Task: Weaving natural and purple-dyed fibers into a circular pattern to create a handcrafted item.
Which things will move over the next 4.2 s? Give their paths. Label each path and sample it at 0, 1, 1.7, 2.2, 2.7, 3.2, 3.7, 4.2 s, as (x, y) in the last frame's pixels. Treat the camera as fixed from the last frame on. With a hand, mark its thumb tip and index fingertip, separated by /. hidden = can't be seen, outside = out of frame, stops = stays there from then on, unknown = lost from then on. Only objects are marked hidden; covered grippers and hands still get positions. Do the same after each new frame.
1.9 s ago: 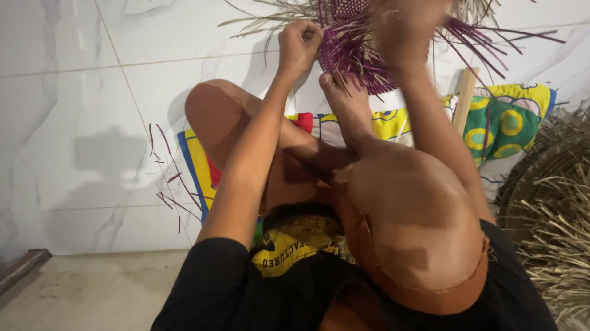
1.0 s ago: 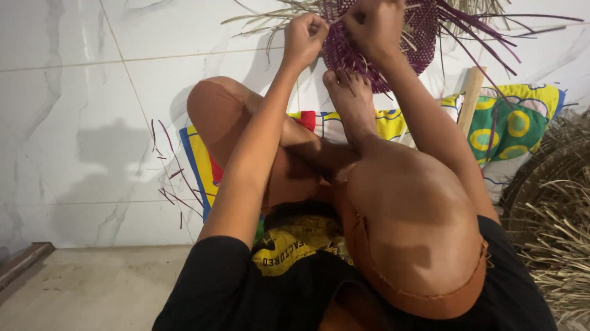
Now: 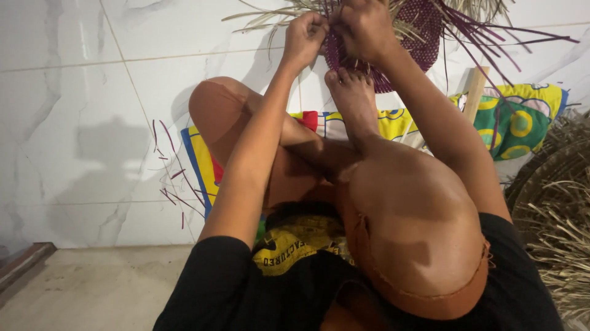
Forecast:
left hand: (326, 31)/(328, 29) (329, 29)/(329, 23) (329, 29)/(330, 20) (331, 27)/(332, 25) (331, 28)/(333, 25) (333, 26)/(337, 19) (331, 28)/(334, 20) (332, 29)/(334, 26)

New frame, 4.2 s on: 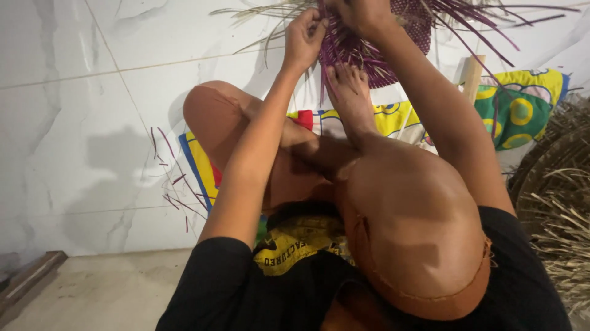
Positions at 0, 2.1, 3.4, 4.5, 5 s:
purple and natural fiber woven piece: (376, 32) (376, 31) (390, 30) stops
left hand: (326, 24)/(328, 22) (329, 32)/(325, 24) (328, 36)/(326, 38) (323, 31)/(325, 31) (324, 38)/(327, 35)

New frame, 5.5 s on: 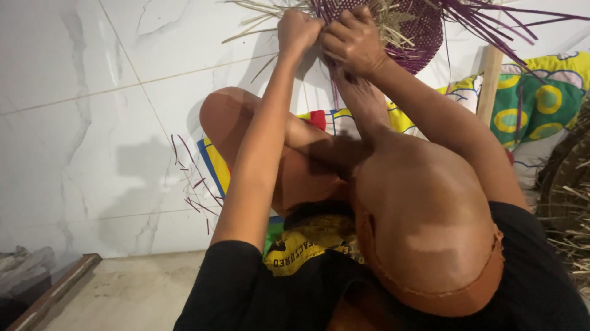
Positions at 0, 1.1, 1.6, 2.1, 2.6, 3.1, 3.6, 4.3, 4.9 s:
left hand: (318, 24)/(314, 36) (319, 31)/(320, 30) (321, 30)/(322, 29) (320, 28)/(319, 29) (316, 30)/(319, 29) (318, 29)/(319, 23) (317, 28)/(318, 20) (318, 27)/(321, 20) (322, 26)/(323, 23)
right hand: (324, 39)/(325, 35) (316, 16)/(330, 16) (334, 22)/(340, 21) unknown

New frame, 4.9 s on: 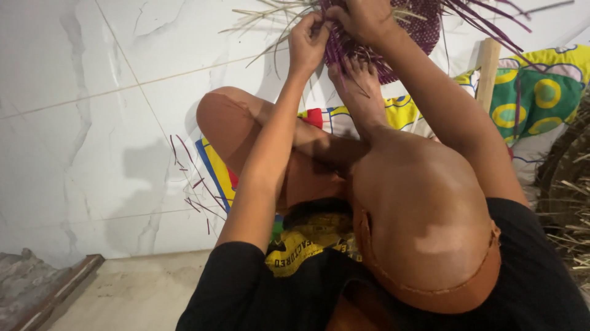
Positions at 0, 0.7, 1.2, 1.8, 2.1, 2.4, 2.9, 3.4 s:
purple and natural fiber woven piece: (382, 28) (383, 19) (390, 21) (394, 22) (392, 20) (393, 24) (395, 22) (386, 26)
left hand: (329, 29)/(329, 25) (330, 25)/(332, 24) (331, 26)/(323, 21) (313, 40)/(323, 31) (318, 35)/(322, 27) (319, 36)/(321, 30) (320, 31)/(322, 27) (314, 19)/(312, 26)
right hand: (333, 14)/(340, 10) (346, 34)/(339, 29) (343, 17)/(342, 11) (316, 61)/(309, 60) (327, 21)/(328, 13) (319, 12)/(324, 5) (331, 25)/(335, 21) (331, 37)/(331, 26)

